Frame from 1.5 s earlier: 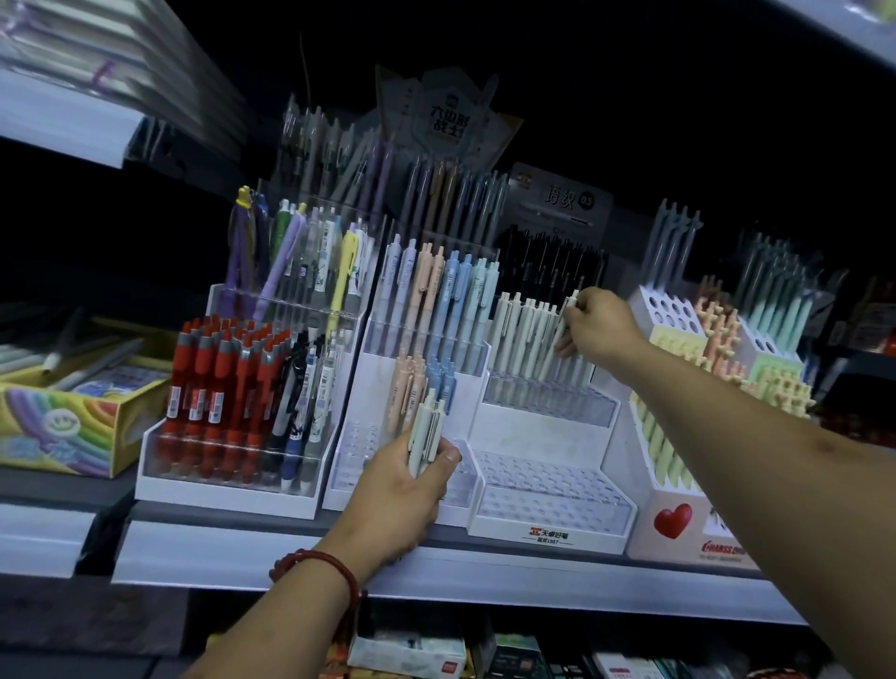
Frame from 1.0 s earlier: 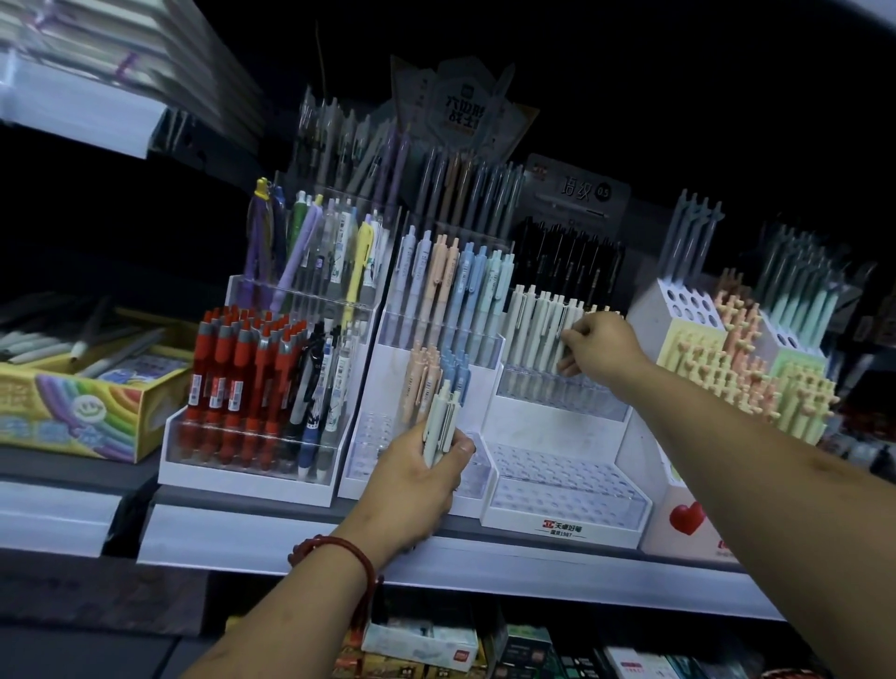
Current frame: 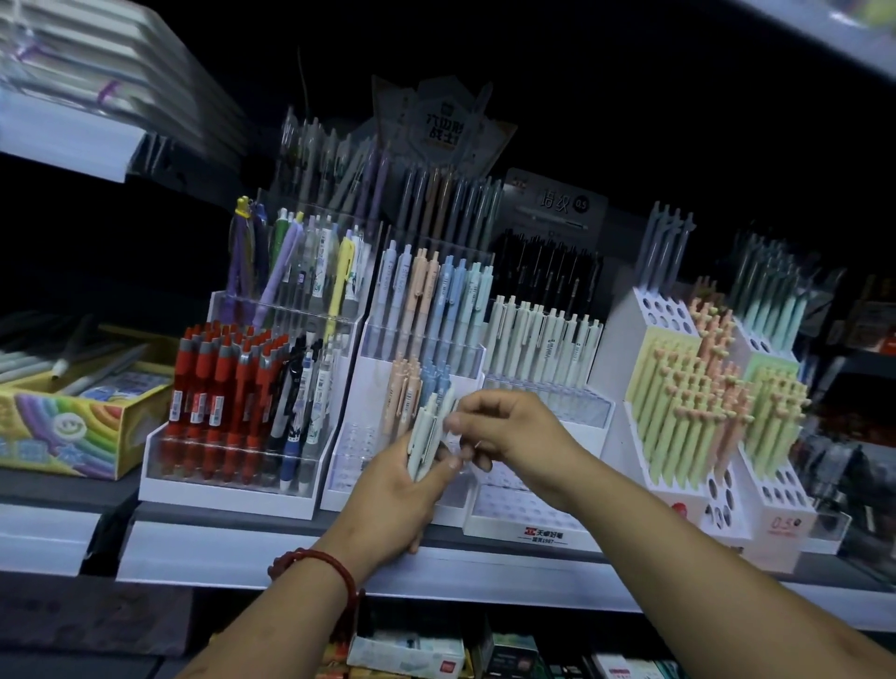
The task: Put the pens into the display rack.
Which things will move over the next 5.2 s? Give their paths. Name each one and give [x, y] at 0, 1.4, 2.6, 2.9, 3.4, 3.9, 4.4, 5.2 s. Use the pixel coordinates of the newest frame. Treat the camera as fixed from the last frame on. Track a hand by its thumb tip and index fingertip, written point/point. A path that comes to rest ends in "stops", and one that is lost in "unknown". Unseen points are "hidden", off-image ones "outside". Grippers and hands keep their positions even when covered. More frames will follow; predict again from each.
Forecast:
bunch of white pens: [424, 438] [418, 436] [413, 440] [413, 440] [415, 440] [415, 441] [410, 446] [409, 448]
white click pen: [440, 424] [576, 359] [605, 327] [586, 338] [579, 356] hidden hidden hidden
white click pen: hidden hidden hidden hidden hidden hidden [487, 375] [592, 339]
left hand: [456, 450]/[453, 459] [437, 447]/[445, 461] [436, 458]/[449, 472] [437, 457]/[447, 471] [436, 460]/[447, 471] [439, 459]/[450, 472] [440, 465]/[455, 476] [440, 465]/[455, 478]
right hand: [449, 424]/[450, 430] [571, 348]/[570, 355] [628, 304]/[627, 313] [595, 321]/[596, 326] [583, 339]/[585, 349] [466, 406]/[460, 389] [521, 345]/[512, 340] [615, 305]/[610, 315]

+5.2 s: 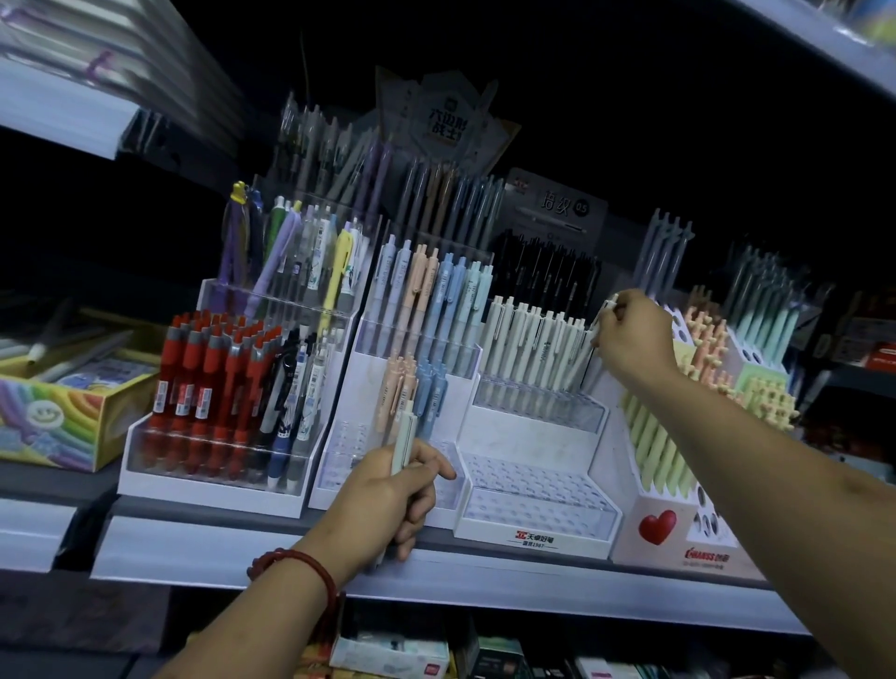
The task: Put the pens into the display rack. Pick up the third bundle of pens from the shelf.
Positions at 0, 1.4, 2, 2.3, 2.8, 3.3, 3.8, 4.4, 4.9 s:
bunch of white pens: [402, 448] [406, 454] [600, 340] [600, 339] [591, 360] [584, 362] hidden hidden hidden
left hand: [433, 466]/[448, 479] [440, 470]/[450, 477] [451, 493]/[450, 478] [450, 493]/[448, 478] [444, 490]/[448, 481] [444, 489]/[447, 480] [447, 490]/[438, 484] outside outside
right hand: [613, 310]/[607, 320] [422, 421]/[431, 441] [615, 322]/[613, 341] [613, 329]/[613, 348] [591, 367]/[600, 369] [578, 364]/[582, 372] [537, 387]/[542, 373] outside outside

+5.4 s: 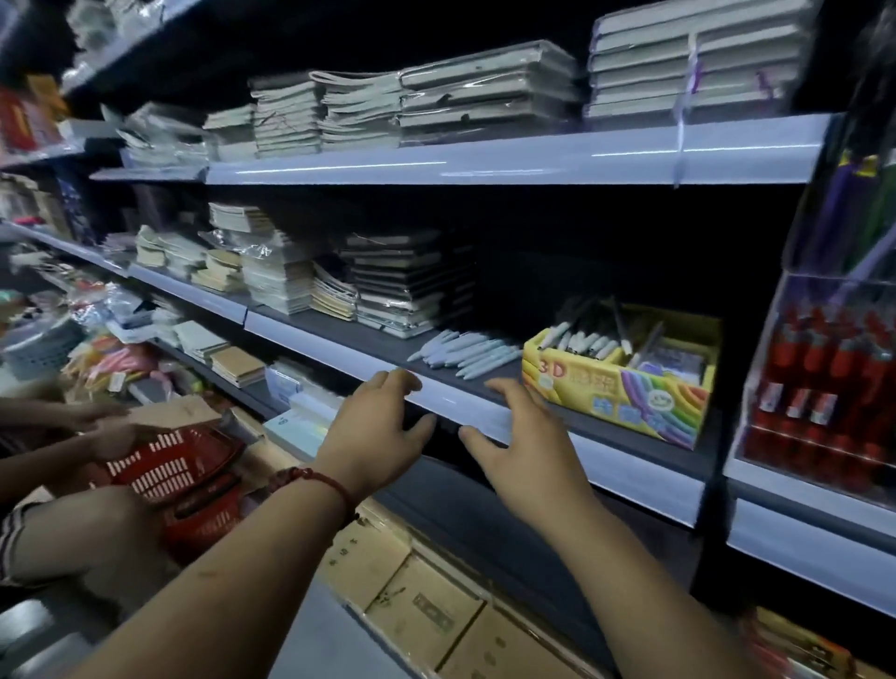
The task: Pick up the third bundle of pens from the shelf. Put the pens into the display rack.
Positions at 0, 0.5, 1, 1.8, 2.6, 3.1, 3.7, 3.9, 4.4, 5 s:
bundle of pastel lavender and mint pens: [466, 353] [466, 353] [462, 345] [478, 351] [471, 294] [481, 320] [476, 328] [458, 325] [419, 308] [637, 602]
left hand: [433, 415]/[417, 385] [454, 350]/[429, 337] [445, 342]/[442, 328] [439, 355]/[454, 329] [471, 297]/[471, 299] [482, 314]/[488, 303] [481, 333]/[482, 320] [472, 323]/[473, 322] [443, 300]/[442, 308] [716, 580]/[655, 577]
right hand: [466, 421]/[484, 375] [458, 347]/[499, 329] [449, 324]/[497, 343] [453, 357]/[493, 351] [450, 317]/[446, 304] [449, 341]/[467, 331] [438, 352]/[461, 334] [440, 364]/[472, 333] [446, 347]/[460, 309] outside

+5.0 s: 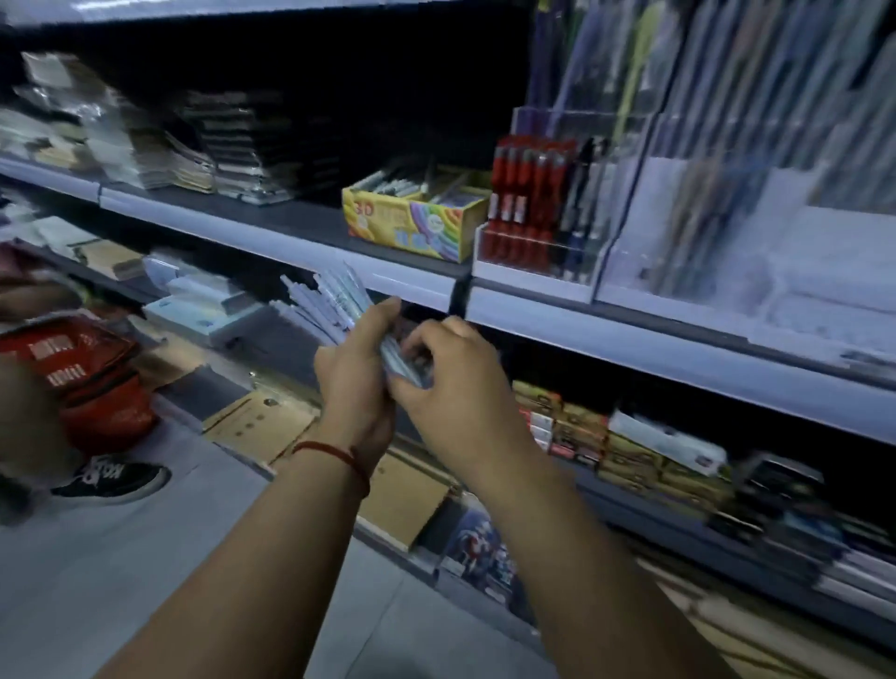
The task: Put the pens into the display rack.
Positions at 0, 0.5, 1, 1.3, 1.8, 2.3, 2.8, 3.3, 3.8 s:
bundle of pastel lavender and mint pens: [353, 325] [586, 357] [611, 334] [587, 360] [639, 283] [679, 274] [665, 255] [660, 256] [657, 259]
mint green click pen: hidden hidden [640, 337] [657, 315] [786, 262] [799, 190] [797, 187] [766, 205] [748, 230]
left hand: [401, 304]/[387, 324] [631, 315]/[636, 354] [668, 327]/[659, 342] [635, 355]/[634, 358] [699, 307]/[686, 301] [731, 292]/[725, 278] [715, 267]/[701, 260] [706, 269]/[693, 260] [704, 267]/[700, 253]
right hand: [388, 372]/[401, 359] [633, 393]/[634, 404] [653, 365]/[640, 381] [650, 348]/[635, 356] [736, 305]/[739, 305] [758, 230]/[755, 230] [764, 222]/[778, 229] [757, 225]/[754, 253] [753, 234]/[749, 242]

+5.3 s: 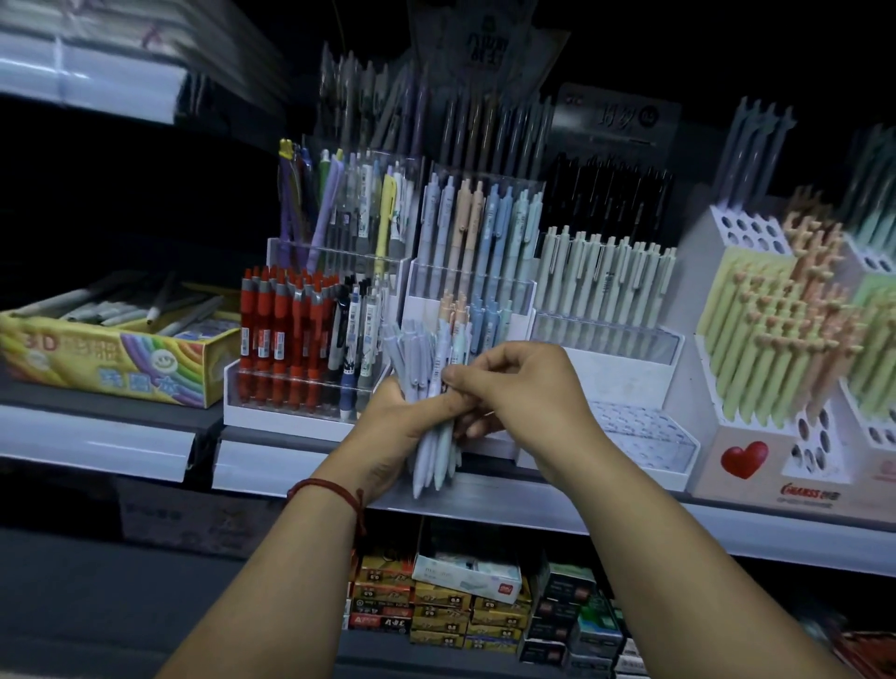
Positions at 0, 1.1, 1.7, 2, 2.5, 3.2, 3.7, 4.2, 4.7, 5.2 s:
bundle of pastel lavender and mint pens: [427, 399] [425, 394] [425, 397] [420, 396] [412, 399] [313, 414] stops
mint green click pen: [456, 367] [512, 353] [495, 360] hidden hidden hidden hidden hidden hidden hidden
lavender click pen: hidden hidden hidden [435, 374] [470, 284] [419, 310] [413, 320] [391, 333] hidden hidden
left hand: [475, 393]/[471, 387] [464, 387]/[456, 376] [467, 389]/[459, 380] [464, 388]/[467, 380] [454, 398]/[449, 389] [359, 427]/[361, 408] [359, 428]/[361, 409] [363, 427]/[362, 413] [375, 416]/[370, 416] [374, 426]/[369, 419]
right hand: [445, 371]/[468, 384] [516, 337]/[534, 355] [501, 336]/[506, 343] [443, 350]/[450, 361] [502, 233]/[492, 246] [413, 293]/[427, 292] [408, 296]/[424, 278] [378, 276]/[385, 278] [338, 376]/[360, 391] [338, 390]/[362, 398]

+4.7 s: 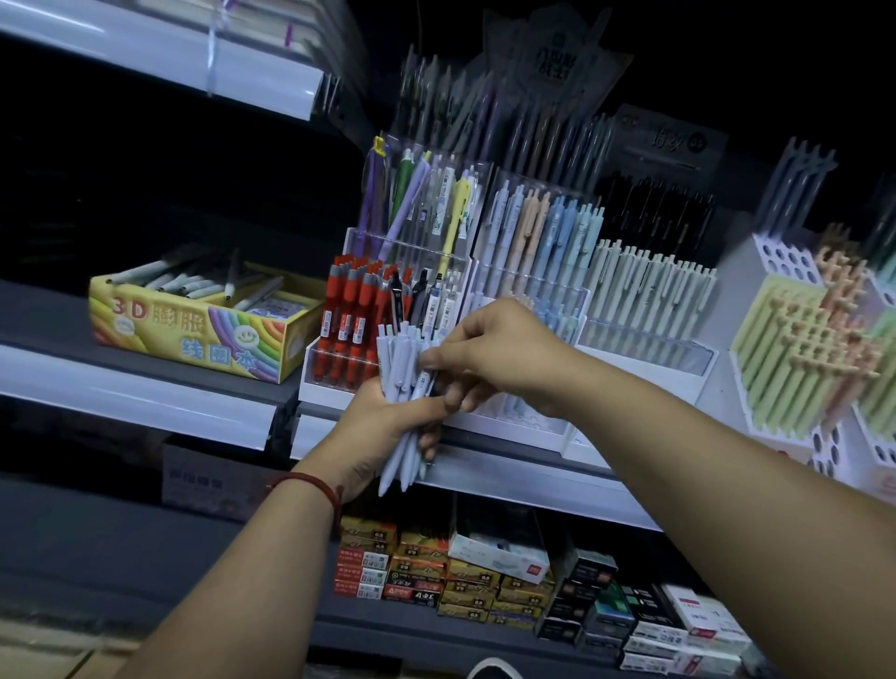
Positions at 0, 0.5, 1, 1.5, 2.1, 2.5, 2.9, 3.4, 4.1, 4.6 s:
lavender click pen: hidden [423, 376] [434, 376] [524, 275] [491, 304] [503, 305] [488, 322] [482, 331] hidden hidden
mint green click pen: hidden hidden hidden hidden hidden hidden hidden hidden [418, 388] [530, 301]
left hand: [462, 404]/[449, 403] [460, 412]/[450, 405] [456, 388]/[453, 388] [444, 401]/[428, 404] [443, 403]/[424, 406] [443, 402]/[424, 407] [444, 403]/[425, 406] [445, 403]/[426, 407] [444, 400]/[440, 396] [443, 403]/[428, 410]
right hand: [428, 364]/[443, 380] [426, 377]/[441, 386] [452, 335]/[458, 344] [527, 250]/[535, 229] [490, 283]/[500, 268] [514, 271]/[518, 263] [510, 296]/[500, 294] [510, 307]/[502, 315] [427, 353]/[428, 357] [585, 255]/[576, 257]

